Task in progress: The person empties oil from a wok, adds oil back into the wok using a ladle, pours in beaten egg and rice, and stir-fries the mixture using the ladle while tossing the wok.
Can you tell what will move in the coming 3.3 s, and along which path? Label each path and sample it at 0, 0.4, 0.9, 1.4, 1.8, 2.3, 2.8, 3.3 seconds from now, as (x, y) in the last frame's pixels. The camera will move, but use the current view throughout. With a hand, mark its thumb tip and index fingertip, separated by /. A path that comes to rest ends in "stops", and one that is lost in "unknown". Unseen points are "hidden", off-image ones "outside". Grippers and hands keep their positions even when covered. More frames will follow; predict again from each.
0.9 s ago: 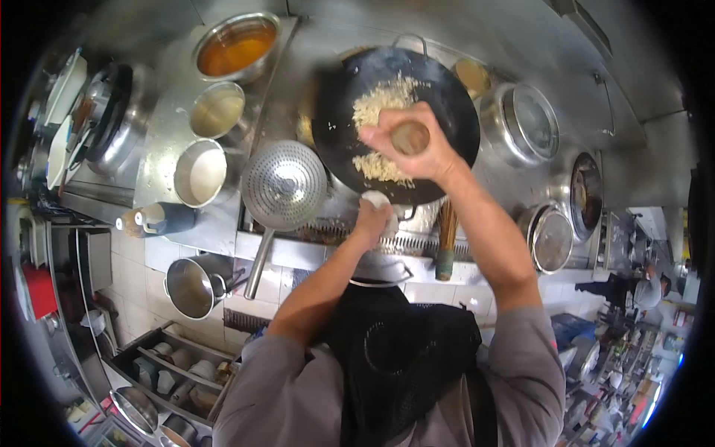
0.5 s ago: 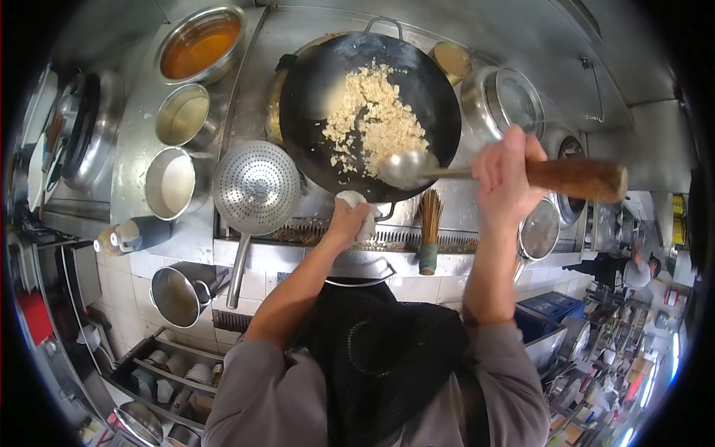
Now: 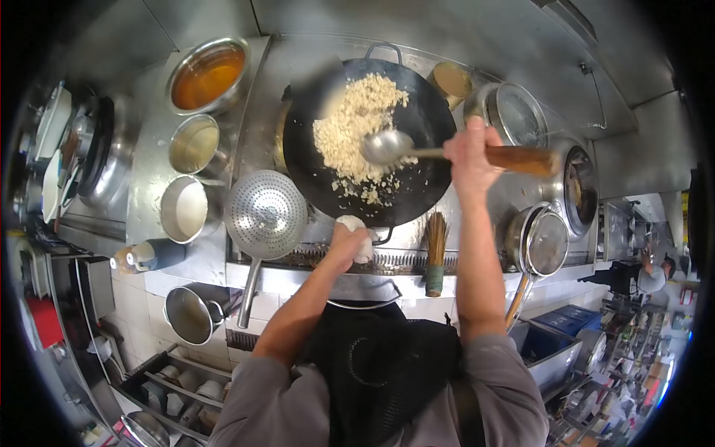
black wok: (370, 143) (368, 162) (385, 199) (383, 197) (375, 160) (374, 150) (380, 169) (381, 244)
metal ladle with wooden handle: (436, 153) (424, 220) (458, 262) (563, 319) (398, 232) (402, 220) (453, 223) (452, 288)
white cloth: (356, 234) (346, 255) (367, 280) (374, 289) (362, 243) (361, 240) (368, 253) (378, 334)
egg fried rice: (357, 132) (351, 167) (395, 248) (413, 240) (369, 190) (369, 157) (378, 195) (393, 203)
left hand: (367, 231)/(366, 222) (359, 255)/(355, 248) (376, 288)/(374, 276) (380, 280)/(373, 271) (370, 235)/(368, 229) (371, 230)/(369, 225) (374, 254)/(373, 251) (387, 318)/(384, 309)
right hand: (483, 117)/(478, 139) (483, 186)/(480, 211) (492, 252)/(487, 269) (640, 322)/(610, 333) (421, 262)/(416, 253) (433, 285)/(432, 259) (487, 292)/(486, 266) (496, 322)/(488, 300)

